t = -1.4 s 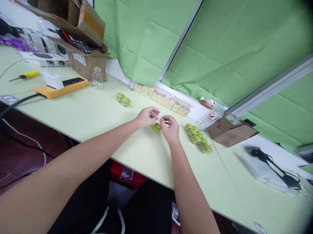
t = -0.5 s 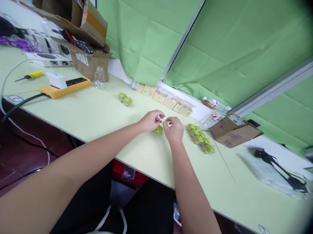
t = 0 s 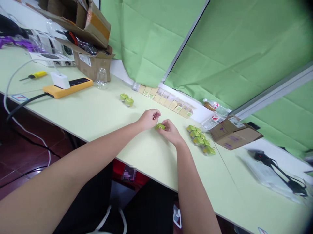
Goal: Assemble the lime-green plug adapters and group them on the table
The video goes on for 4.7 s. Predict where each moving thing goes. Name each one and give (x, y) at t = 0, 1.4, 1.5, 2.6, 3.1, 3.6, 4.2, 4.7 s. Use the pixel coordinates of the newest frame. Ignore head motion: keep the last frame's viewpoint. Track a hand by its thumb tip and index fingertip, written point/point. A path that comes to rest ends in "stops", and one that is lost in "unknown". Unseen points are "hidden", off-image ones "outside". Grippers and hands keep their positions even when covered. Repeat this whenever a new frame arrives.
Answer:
lime-green plug adapter shell: (160, 127) (161, 121) (161, 121) (163, 123) (163, 121) (165, 123) stops
left hand: (156, 120)/(161, 117) (166, 127)/(164, 121) (166, 127)/(164, 121) (164, 122)/(165, 118) (162, 125)/(166, 119) (163, 127)/(166, 121) (159, 126)/(166, 123) (161, 129)/(169, 122)
right hand: (159, 130)/(160, 125) (166, 119)/(165, 120) (166, 119)/(165, 120) (166, 119)/(166, 121) (165, 120)/(162, 121) (164, 121)/(163, 125) (160, 122)/(160, 125) (161, 122)/(161, 125)

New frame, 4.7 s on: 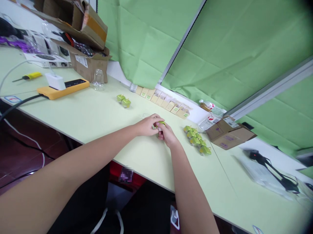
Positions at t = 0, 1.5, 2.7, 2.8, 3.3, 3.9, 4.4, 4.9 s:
left hand: (157, 130)/(166, 122) (154, 125)/(159, 124) (156, 129)/(163, 120) (157, 129)/(164, 120) (157, 132)/(162, 126) (159, 129)/(159, 125) stops
right hand: (157, 123)/(158, 126) (161, 124)/(161, 123) (159, 124)/(157, 124) (159, 124)/(157, 124) (159, 126)/(156, 127) (160, 124)/(158, 123) (164, 121)/(163, 121) (165, 123)/(165, 123)

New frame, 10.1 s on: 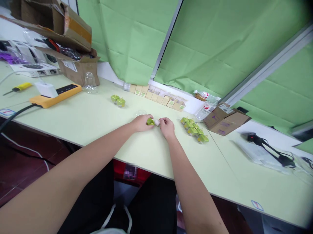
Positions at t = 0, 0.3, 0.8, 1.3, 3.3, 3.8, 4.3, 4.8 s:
left hand: (153, 126)/(153, 119) (153, 126)/(153, 119) (153, 126)/(153, 120) (149, 110)/(148, 110) (151, 113)/(146, 123) (151, 110)/(148, 116) (152, 115)/(145, 120) (152, 116)/(144, 121)

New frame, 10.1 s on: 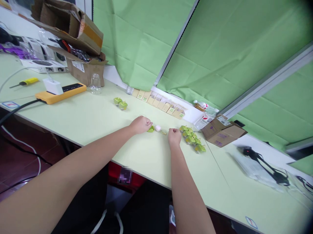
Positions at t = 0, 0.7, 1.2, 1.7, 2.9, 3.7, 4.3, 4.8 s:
small white insert: (157, 128) (157, 128) (158, 127) (160, 126) (165, 125) stops
left hand: (152, 124)/(145, 127) (152, 124)/(145, 127) (152, 125)/(151, 123) (154, 130)/(153, 129) (154, 136)/(153, 131) (151, 135)/(154, 129) (152, 135)/(154, 129) (151, 133)/(155, 126)
right hand: (171, 130)/(170, 130) (171, 130)/(170, 130) (158, 128)/(158, 127) (159, 127)/(160, 126) (164, 126)/(166, 124) stops

